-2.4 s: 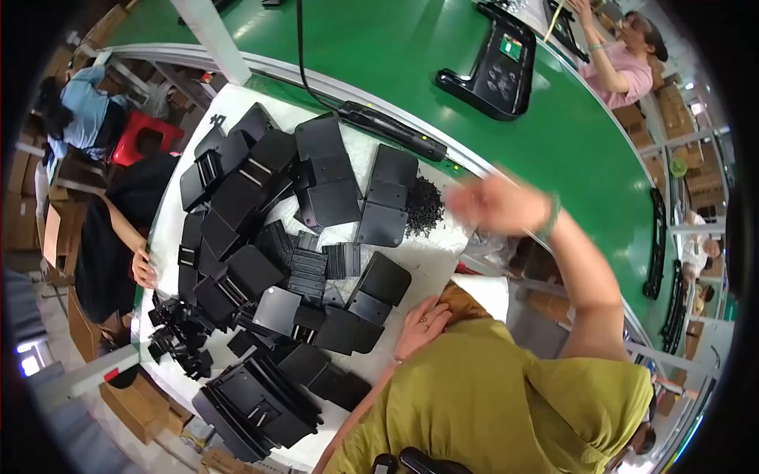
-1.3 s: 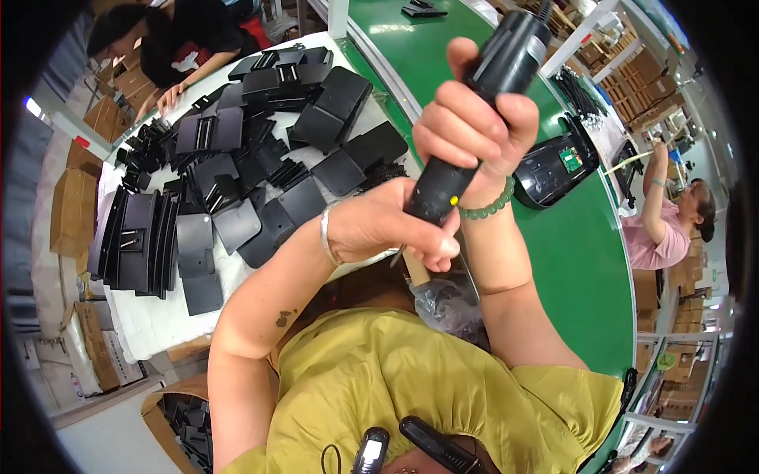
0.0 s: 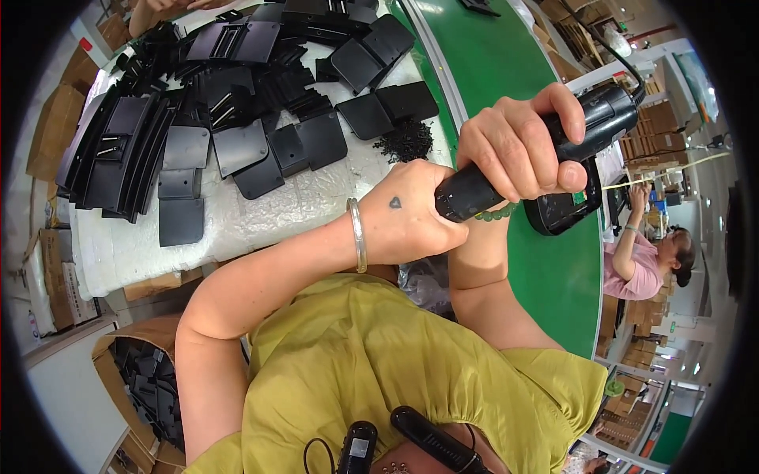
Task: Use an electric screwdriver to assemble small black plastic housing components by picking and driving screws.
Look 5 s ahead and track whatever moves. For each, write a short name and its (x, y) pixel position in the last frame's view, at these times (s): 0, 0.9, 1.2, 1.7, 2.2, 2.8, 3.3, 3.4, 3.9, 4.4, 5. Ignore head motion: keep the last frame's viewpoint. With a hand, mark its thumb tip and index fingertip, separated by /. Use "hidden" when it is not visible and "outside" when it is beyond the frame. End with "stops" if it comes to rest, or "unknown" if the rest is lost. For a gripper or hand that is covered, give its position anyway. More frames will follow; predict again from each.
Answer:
black electric screwdriver: (536, 154) (501, 59) (525, 72) (586, 178) (580, 204) (559, 192) (522, 157) (523, 159) (444, 88) (482, 101) (491, 144)
black plastic housing: (387, 109) (387, 109) (387, 109) (387, 109) (384, 112) (379, 98) (314, 194) (313, 196) (322, 186) (317, 178) (317, 178)
left hand: (459, 228)/(445, 220) (322, 281)/(325, 271) (320, 282)/(325, 272) (393, 152)/(413, 148) (405, 100)/(418, 114) (337, 55)/(343, 38) (272, 194)/(273, 176) (276, 190)/(268, 171) (316, 179)/(276, 157) (313, 162)/(288, 120) (344, 157)/(350, 142)
right hand: (570, 178)/(586, 134) (527, 34)/(523, 3) (560, 53)/(548, 13) (614, 181)/(626, 145) (600, 208)/(609, 177) (591, 196)/(603, 160) (552, 156)/(551, 116) (550, 155)/(550, 116) (426, 69)/(427, 49) (502, 79)/(498, 42) (532, 158)/(556, 115)

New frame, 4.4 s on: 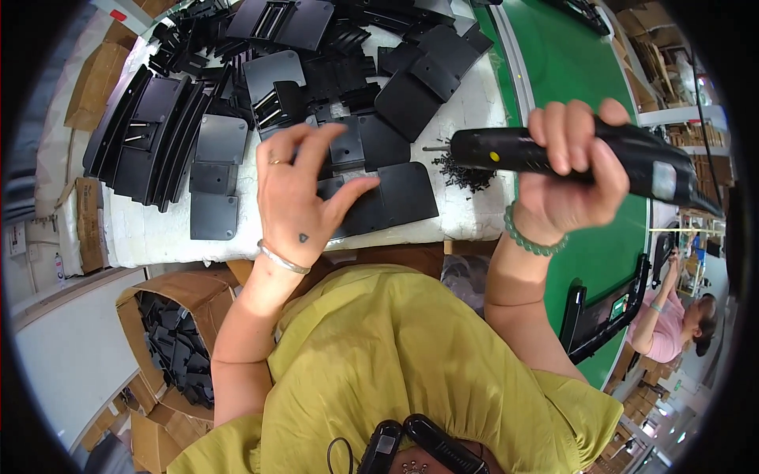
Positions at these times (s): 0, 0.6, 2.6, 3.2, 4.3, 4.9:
black electric screwdriver: (569, 156) (564, 245) (395, 217) (567, 179) (599, 198) (597, 244)
black plastic housing: (365, 201) (365, 201) (388, 201) (362, 192) (318, 190) (318, 190)
left hand: (364, 179)/(339, 129) (398, 185)/(409, 173) (392, 213)/(374, 182) (368, 202)/(354, 170) (446, 163)/(448, 148) (438, 182)/(445, 167)
right hand: (604, 153)/(613, 105) (601, 312)/(650, 268) (373, 225)/(402, 162) (568, 164)/(584, 120) (635, 216)/(661, 170) (614, 287)/(662, 254)

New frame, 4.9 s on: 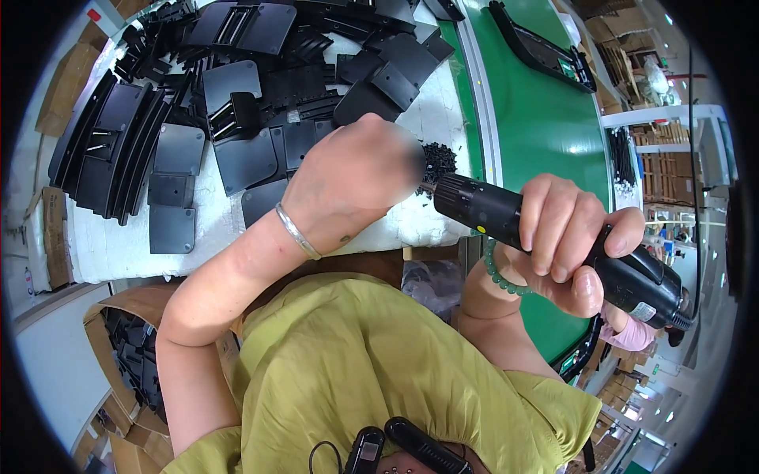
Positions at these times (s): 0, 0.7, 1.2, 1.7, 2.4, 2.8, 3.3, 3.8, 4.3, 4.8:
black electric screwdriver: (557, 239) (546, 268) (491, 225) (406, 229) (330, 312) (330, 290) (479, 200) (524, 181) (398, 184) (448, 188)
black plastic housing: (266, 201) (266, 201) (266, 201) (307, 199) (318, 200) (319, 196) (383, 173) (446, 178) (78, 261) (78, 244)
left hand: (392, 187)/(398, 171) (432, 254)/(437, 234) (285, 159)/(252, 177) (321, 206)/(288, 164) (318, 205)/(294, 165) (317, 202)/(294, 162) (365, 236)/(337, 163) (205, 255)/(190, 184) (75, 279)/(70, 272) (199, 123)/(202, 110)
right hand: (578, 281)/(627, 245) (554, 329)/(591, 290) (530, 266)/(585, 200) (430, 257)/(441, 173) (310, 360)/(334, 313) (315, 337)/(349, 275) (416, 227)/(442, 136) (509, 223)/(456, 183) (379, 181)/(372, 124) (427, 194)/(418, 134)

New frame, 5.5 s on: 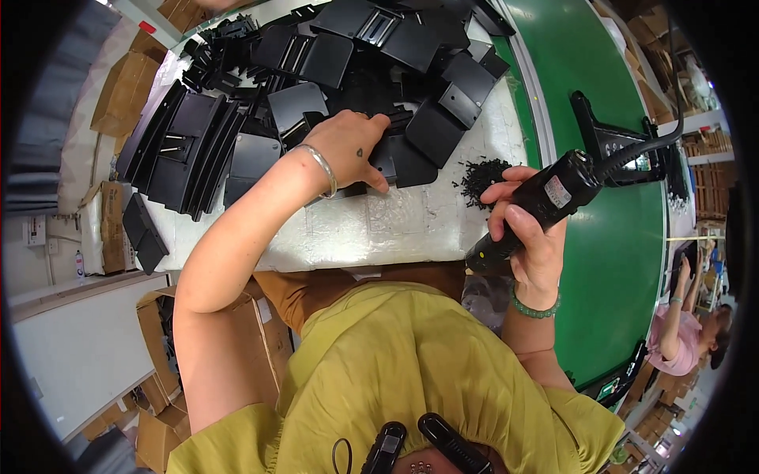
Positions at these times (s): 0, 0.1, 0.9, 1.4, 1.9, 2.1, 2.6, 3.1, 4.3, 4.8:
black electric screwdriver: (534, 210) (534, 209) (485, 160) (492, 199) (584, 203) (568, 166) (577, 164) (605, 195) (470, 224) (439, 235)
black plastic housing: (382, 164) (380, 163) (393, 108) (412, 232) (378, 221) (393, 225) (413, 225) (413, 225) (398, 225) (402, 223)
left hand: (381, 182)/(377, 131) (379, 182)/(377, 128) (401, 91)/(403, 83) (404, 221)/(397, 147) (369, 198)/(360, 191) (393, 209)/(382, 204) (434, 182)/(428, 163) (462, 170)/(463, 160) (405, 230)/(393, 199) (406, 229)/(395, 202)
right hand: (509, 210)/(507, 171) (511, 207)/(508, 169) (435, 178)/(452, 124) (451, 233)/(454, 183) (584, 181)/(589, 138) (562, 143)/(573, 113) (586, 144)/(595, 103) (636, 198)/(663, 146) (467, 237)/(489, 168) (393, 242)/(433, 196)

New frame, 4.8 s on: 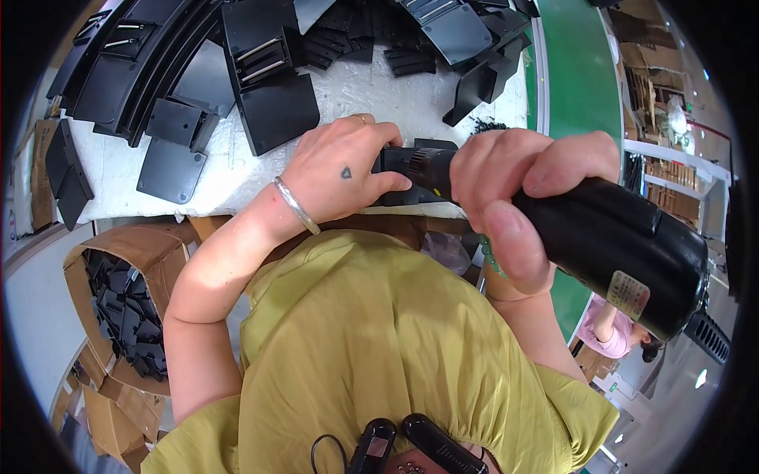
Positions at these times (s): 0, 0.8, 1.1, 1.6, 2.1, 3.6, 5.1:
black electric screwdriver: (557, 219) (597, 205) (590, 214) (587, 212) (609, 269) (519, 253) (529, 186)
black plastic housing: (397, 173) (380, 144) (380, 144) (380, 144) (380, 144) (391, 146) (421, 217)
left hand: (400, 180)/(390, 147) (396, 152)/(412, 113) (451, 193)/(462, 172) (464, 194)/(478, 175) (483, 212)/(483, 191) (400, 154)/(388, 120) (261, 220)/(304, 192)
right hand: (487, 212)/(550, 171) (592, 187)/(614, 166) (589, 196)/(607, 179) (588, 197)/(608, 181) (631, 291)/(665, 270) (461, 269)/(532, 228) (485, 237)/(485, 120)

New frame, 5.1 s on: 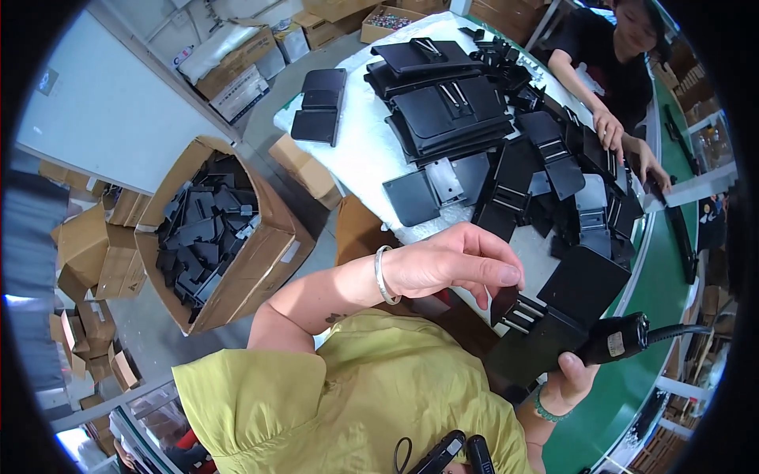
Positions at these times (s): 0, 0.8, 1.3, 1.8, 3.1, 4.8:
black electric screwdriver: (589, 347) (568, 309) (595, 312) (607, 370) (610, 383) (614, 408)
black plastic housing: (551, 322) (278, 106) (188, 192) hidden hidden hidden
black plastic housing: (605, 246) (605, 246) (605, 246) (605, 246) (605, 246) (591, 316)
left hand: (506, 275)/(519, 279) (295, 116)/(300, 114) (195, 198)/(173, 203) (535, 367)/(545, 337) (545, 375)/(544, 366) (559, 283)/(568, 264)
right hand: (556, 363)/(584, 305) (577, 298)/(574, 262) (624, 310)/(634, 271) (619, 399)/(636, 380) (613, 413)/(628, 395) (618, 420)/(636, 404)

